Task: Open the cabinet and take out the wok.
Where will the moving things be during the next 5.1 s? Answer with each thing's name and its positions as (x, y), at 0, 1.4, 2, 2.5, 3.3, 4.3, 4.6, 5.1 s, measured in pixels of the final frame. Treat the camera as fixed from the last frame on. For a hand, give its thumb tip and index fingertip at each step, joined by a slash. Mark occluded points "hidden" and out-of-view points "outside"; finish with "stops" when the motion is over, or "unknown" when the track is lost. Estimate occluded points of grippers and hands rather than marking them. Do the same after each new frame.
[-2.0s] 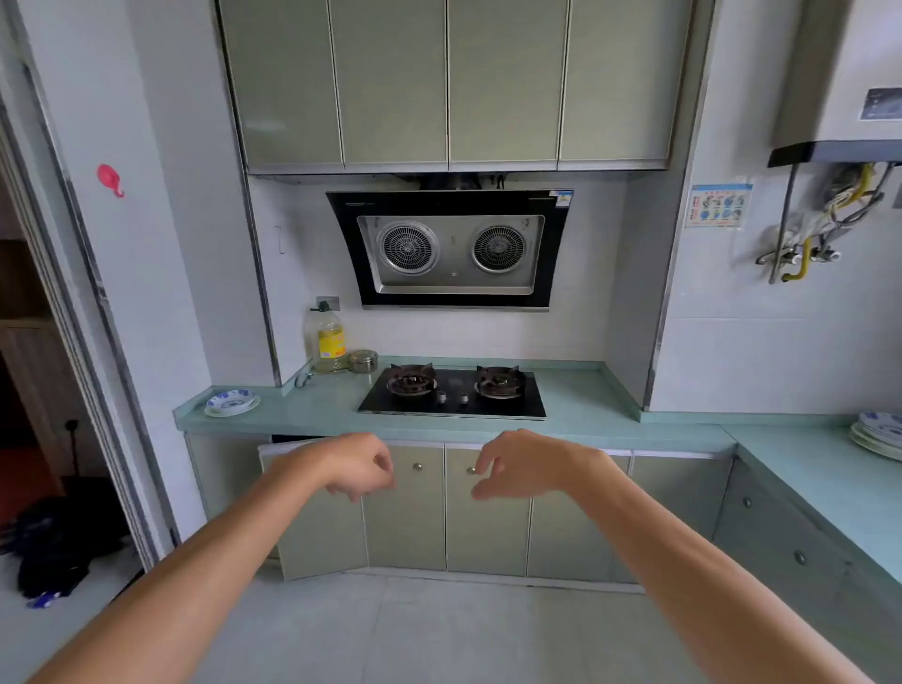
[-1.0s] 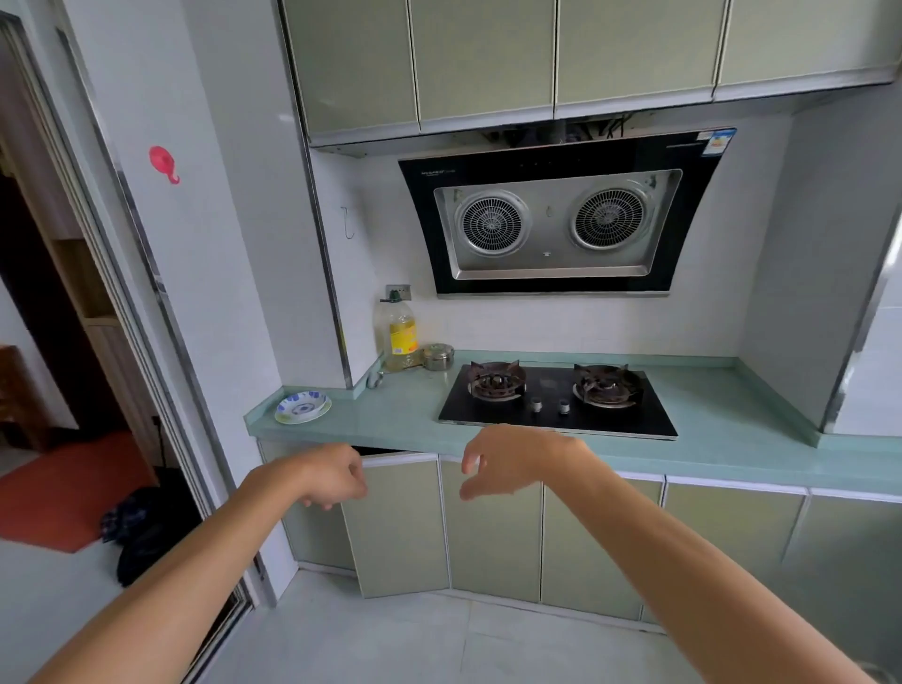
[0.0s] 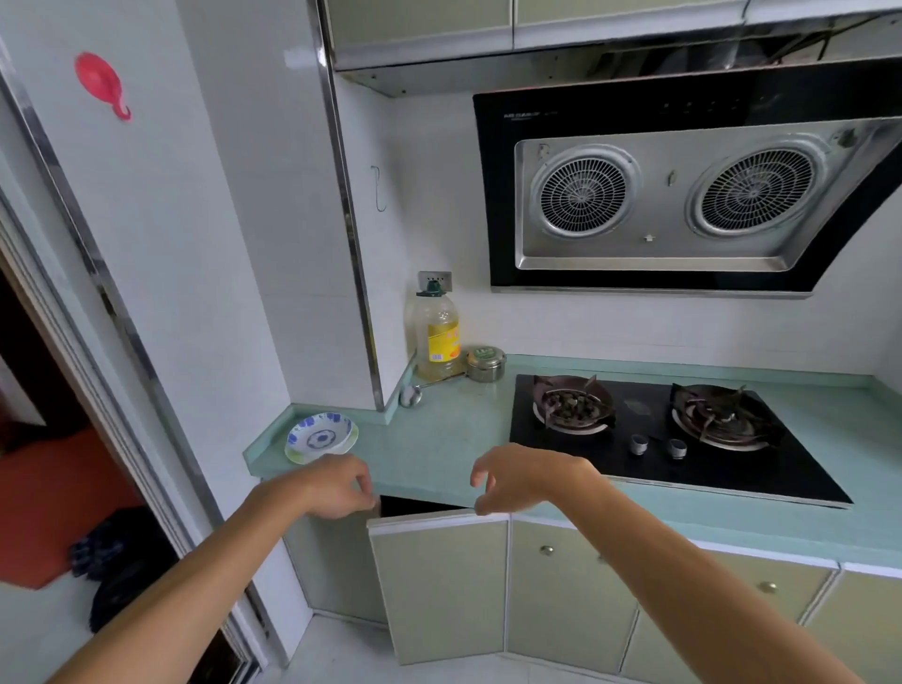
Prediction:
pale green cabinet door: (444, 588) (460, 589) (467, 619) (501, 653) (546, 673) stops
black wok with long handle: hidden hidden (418, 538) (418, 538) (418, 538) (453, 515) (450, 528) (425, 549)
left hand: (376, 497)/(371, 493) (365, 519)/(372, 500) (360, 556)/(376, 551) (407, 649)/(423, 662) (416, 523)/(414, 538) (423, 518)/(425, 524) (417, 546)/(422, 549) (384, 586)/(389, 595)
right hand: (477, 506)/(473, 485) (394, 521)/(399, 511) (401, 542)/(401, 552) (465, 616)/(469, 623) (420, 571)/(431, 563) (426, 544)/(427, 547) (418, 579)/(418, 585) (384, 630)/(385, 633)

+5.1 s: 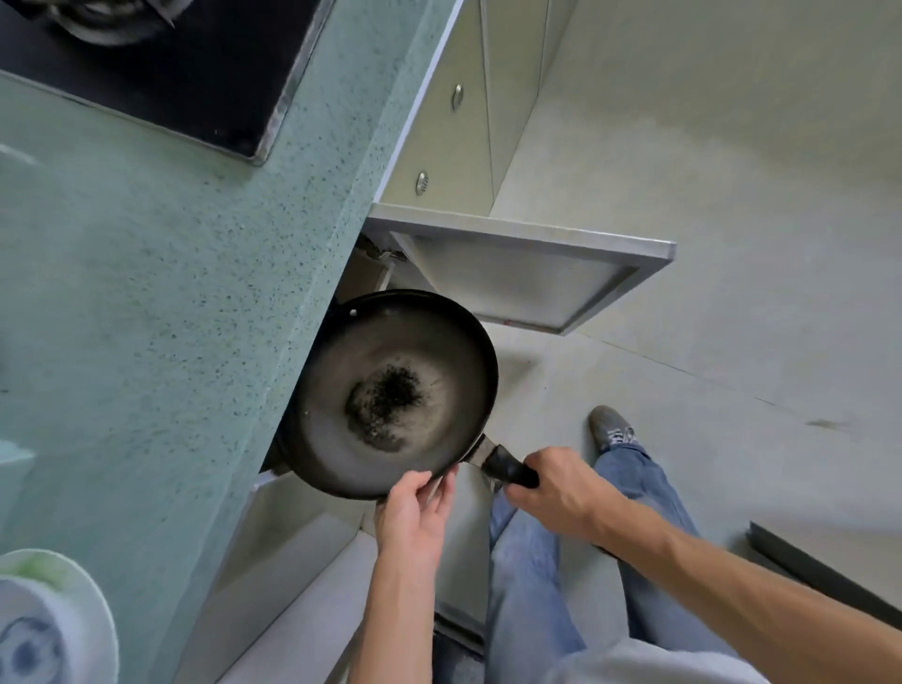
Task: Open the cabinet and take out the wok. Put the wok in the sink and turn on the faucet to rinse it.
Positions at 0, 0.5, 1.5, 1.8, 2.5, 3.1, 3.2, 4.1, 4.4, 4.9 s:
pale green cabinet door: (519, 268) (519, 268) (519, 268) (519, 268) (519, 268) (519, 268) (519, 268) (519, 268) (506, 286) (463, 334)
black wok with long handle: (390, 395) (426, 436) outside outside (294, 72) (56, 221) (56, 228) (76, 260) stops
left hand: (437, 477)/(440, 465) (489, 555)/(495, 524) (821, 657)/(803, 657) (881, 455)/(876, 463) (390, 304)/(374, 313) (190, 347)/(195, 355) (186, 348)/(193, 352) (312, 338)/(342, 327) (476, 309)/(454, 300) (506, 347)/(495, 340)
right hand: (517, 485)/(538, 489) (604, 599)/(638, 625) outside outside (657, 232)/(741, 228) (341, 198)/(383, 178) (324, 196)/(371, 182) (501, 153)/(527, 192) (617, 264)/(613, 268) (575, 434)/(545, 441)

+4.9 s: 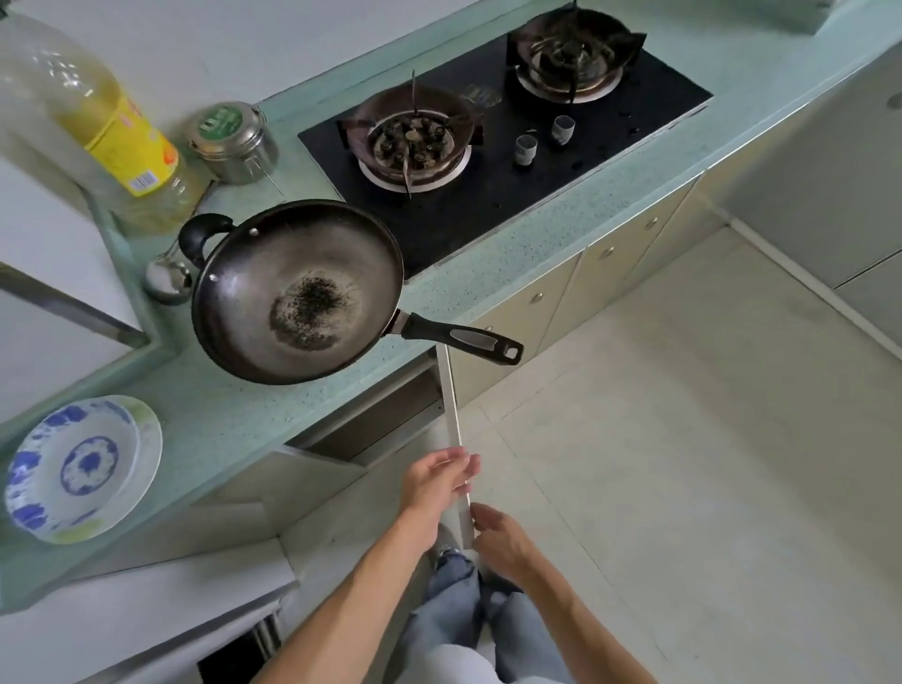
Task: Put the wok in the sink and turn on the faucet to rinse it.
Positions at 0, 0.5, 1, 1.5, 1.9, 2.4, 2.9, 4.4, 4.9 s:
pale green cabinet door: (454, 437) (387, 429) (383, 430) (383, 430) (383, 430) (383, 430) hidden hidden hidden
black wok with long handle: (297, 292) (297, 292) (300, 293) (304, 297) (378, 308) (629, 268) (889, 209) outside outside
left hand: (470, 463)/(466, 456) (306, 458)/(312, 443) (283, 383)/(283, 385) (267, 375)/(256, 367) (333, 389)/(315, 375) (578, 339)/(557, 318) (825, 239)/(807, 215) outside outside
right hand: (477, 539)/(459, 535) (373, 530)/(340, 512) (437, 338)/(443, 316) (426, 353)/(446, 353) (514, 378)/(533, 383) (786, 390)/(811, 403) outside outside outside

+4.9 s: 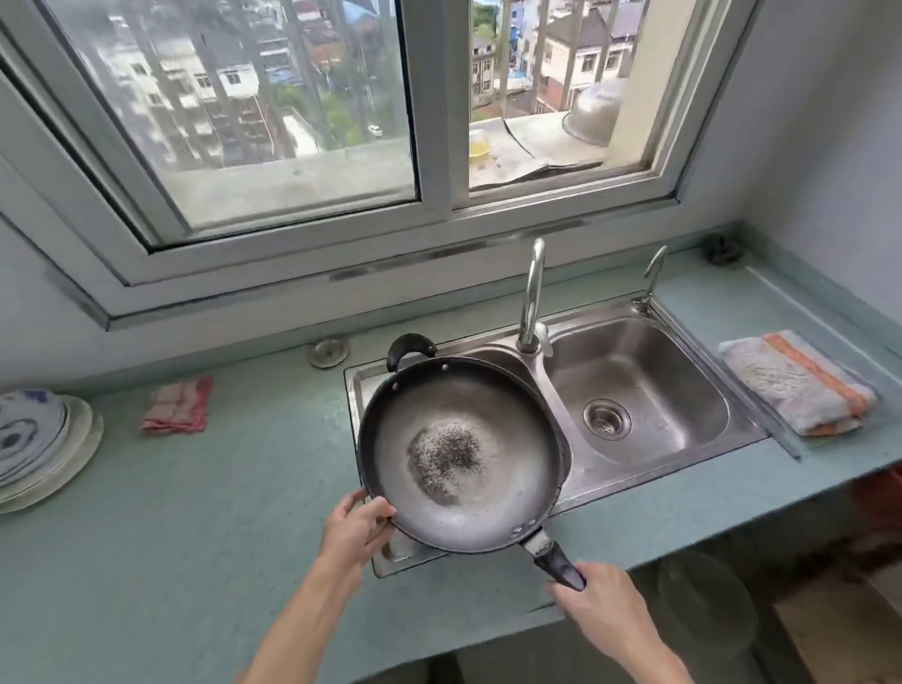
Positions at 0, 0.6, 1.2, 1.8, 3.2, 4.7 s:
black wok with long handle: (462, 454) (470, 447) (470, 442) (480, 442) (480, 442) (470, 438)
left hand: (391, 513)/(379, 491) (402, 481)/(395, 463) (390, 444)/(394, 454) (521, 293)/(539, 286) (512, 354)/(499, 337) (449, 502)/(449, 489)
right hand: (549, 584)/(582, 607) (519, 550)/(554, 579) (514, 547)/(535, 573) (560, 409)/(561, 408) (557, 385)/(547, 371) (524, 547)/(521, 574)

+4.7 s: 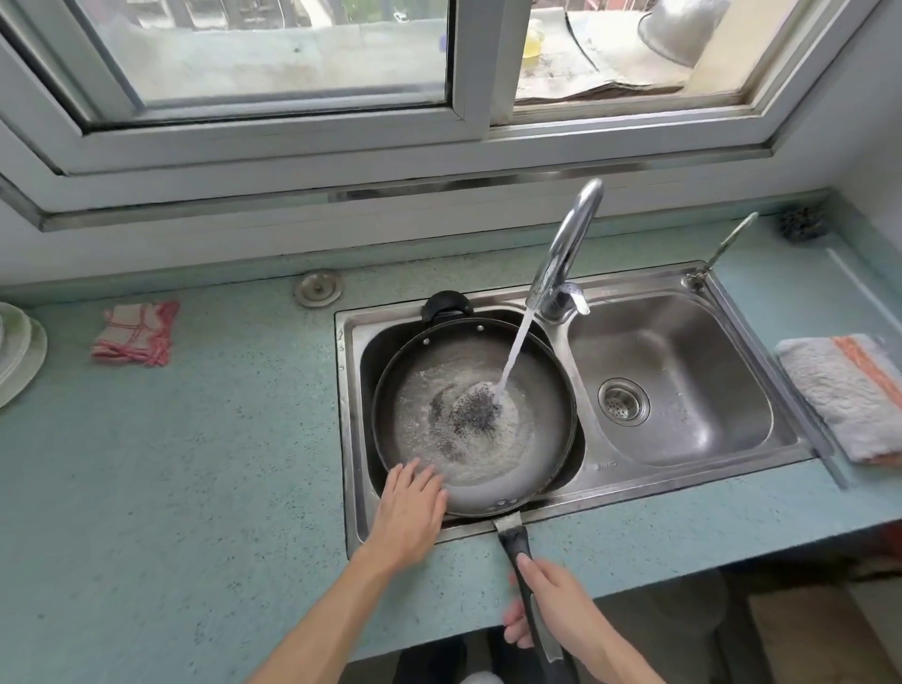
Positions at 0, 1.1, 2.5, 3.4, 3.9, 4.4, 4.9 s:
left hand: (440, 486)/(441, 467) (441, 486)/(445, 476) (418, 489)/(417, 455) (384, 454)/(380, 431) (387, 452)/(367, 432) (387, 464)/(383, 454) (391, 462)/(385, 450)
right hand: (521, 557)/(513, 585) (506, 557)/(501, 599) (497, 561)/(494, 601) (514, 550)/(515, 594) (514, 548)/(518, 594) (511, 552)/(518, 599) (506, 559)/(510, 601)

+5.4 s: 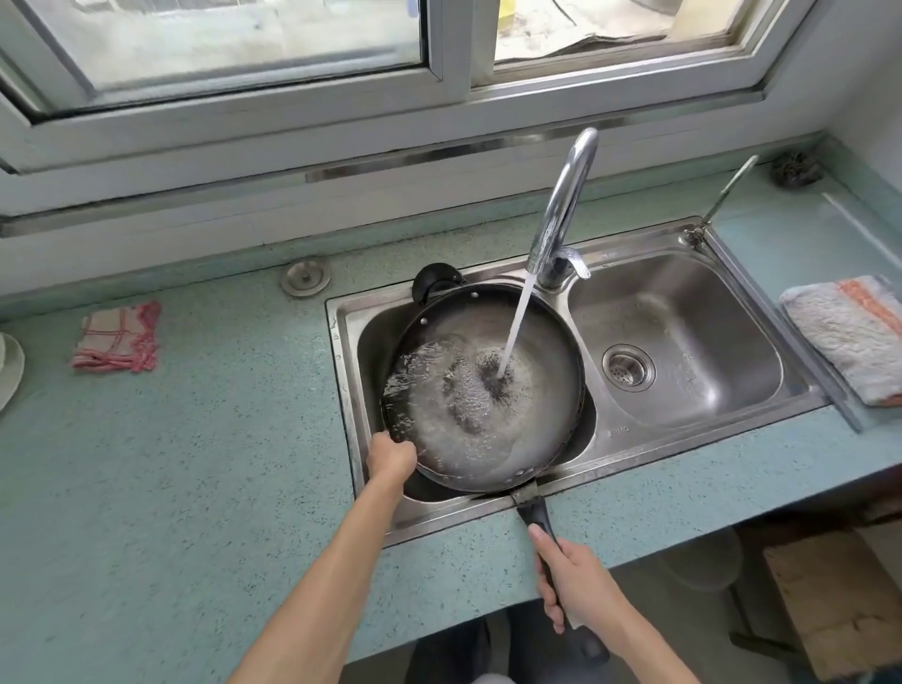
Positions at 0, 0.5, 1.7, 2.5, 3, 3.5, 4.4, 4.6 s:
black wok with long handle: (482, 388) (480, 392) (482, 390) (500, 402) (501, 402) (493, 404) (494, 412) (499, 409)
left hand: (403, 453)/(405, 444) (408, 449)/(387, 432) (416, 454)/(394, 432) (425, 469)/(397, 446) (426, 474)/(406, 453) (426, 475)/(407, 453) (434, 459)/(417, 449) (435, 457)/(405, 449)
right hand: (529, 528)/(539, 574) (542, 519)/(553, 564) (549, 519)/(568, 567) (579, 531)/(618, 579) (582, 528)/(612, 578) (574, 534)/(603, 583) (571, 506)/(601, 547) (586, 513)/(615, 557)

